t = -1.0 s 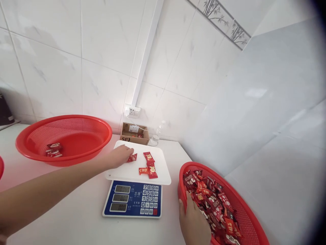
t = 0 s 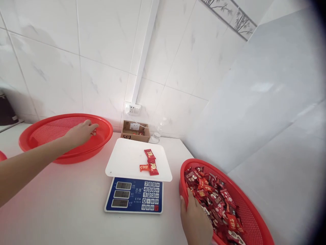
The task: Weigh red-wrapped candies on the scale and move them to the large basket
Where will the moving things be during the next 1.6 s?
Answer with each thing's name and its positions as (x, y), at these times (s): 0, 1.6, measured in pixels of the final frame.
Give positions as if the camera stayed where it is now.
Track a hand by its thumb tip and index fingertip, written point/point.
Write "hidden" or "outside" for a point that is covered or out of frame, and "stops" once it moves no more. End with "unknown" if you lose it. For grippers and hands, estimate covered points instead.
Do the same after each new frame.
bunch of red and orange candies: (150, 163) (152, 156)
left hand: (100, 134)/(101, 132) (152, 160)/(154, 154)

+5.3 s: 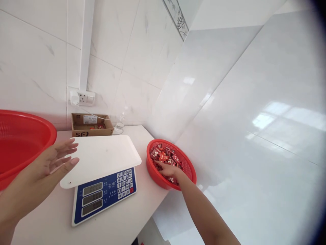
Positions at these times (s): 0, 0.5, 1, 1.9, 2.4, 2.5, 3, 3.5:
handful of red wrapped candies: hidden (163, 163) (139, 148) (103, 153) (105, 157) (105, 157) (105, 157) (102, 157)
right hand: (158, 174)/(155, 162) (161, 169)/(159, 167) (138, 147)/(139, 145) (110, 149)/(113, 146) (116, 144)/(116, 146) (117, 142)/(117, 144) (115, 148)/(111, 146) (105, 163)/(101, 158)

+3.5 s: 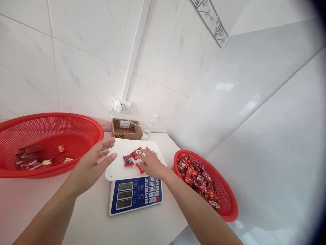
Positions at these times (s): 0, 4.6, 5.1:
small bunch of red candies: hidden (195, 175) (189, 157)
right hand: (138, 164)/(134, 159) (195, 182)/(191, 174) (185, 160)/(183, 155)

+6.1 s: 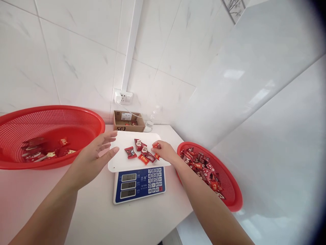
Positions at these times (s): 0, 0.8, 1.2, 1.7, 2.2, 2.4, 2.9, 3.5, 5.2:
orange-red wrapped candy: (156, 146) (196, 169) (199, 176) (198, 177) (198, 179) (198, 178) (198, 179) (196, 177) (196, 177)
left hand: (117, 146)/(116, 135) (118, 146)/(117, 134) (120, 147)/(119, 135) (121, 147)/(119, 136) (123, 147)/(121, 137) (122, 147)/(120, 137) (123, 148)/(121, 137) (144, 160)/(144, 154) (137, 165)/(135, 144)
right hand: (152, 149)/(152, 147) (194, 170)/(195, 164) (198, 177)/(200, 174) (197, 177)/(197, 175) (197, 177)/(197, 175) (197, 178)/(197, 175) (197, 178)/(197, 175) (197, 177)/(195, 174) (196, 178)/(195, 174)

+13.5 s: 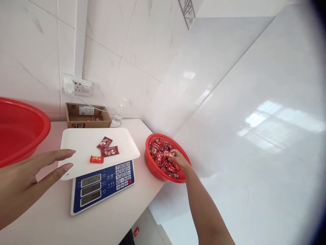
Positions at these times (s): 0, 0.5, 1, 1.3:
small red wrapped candy: (169, 154) (161, 149) (150, 143) (113, 138)

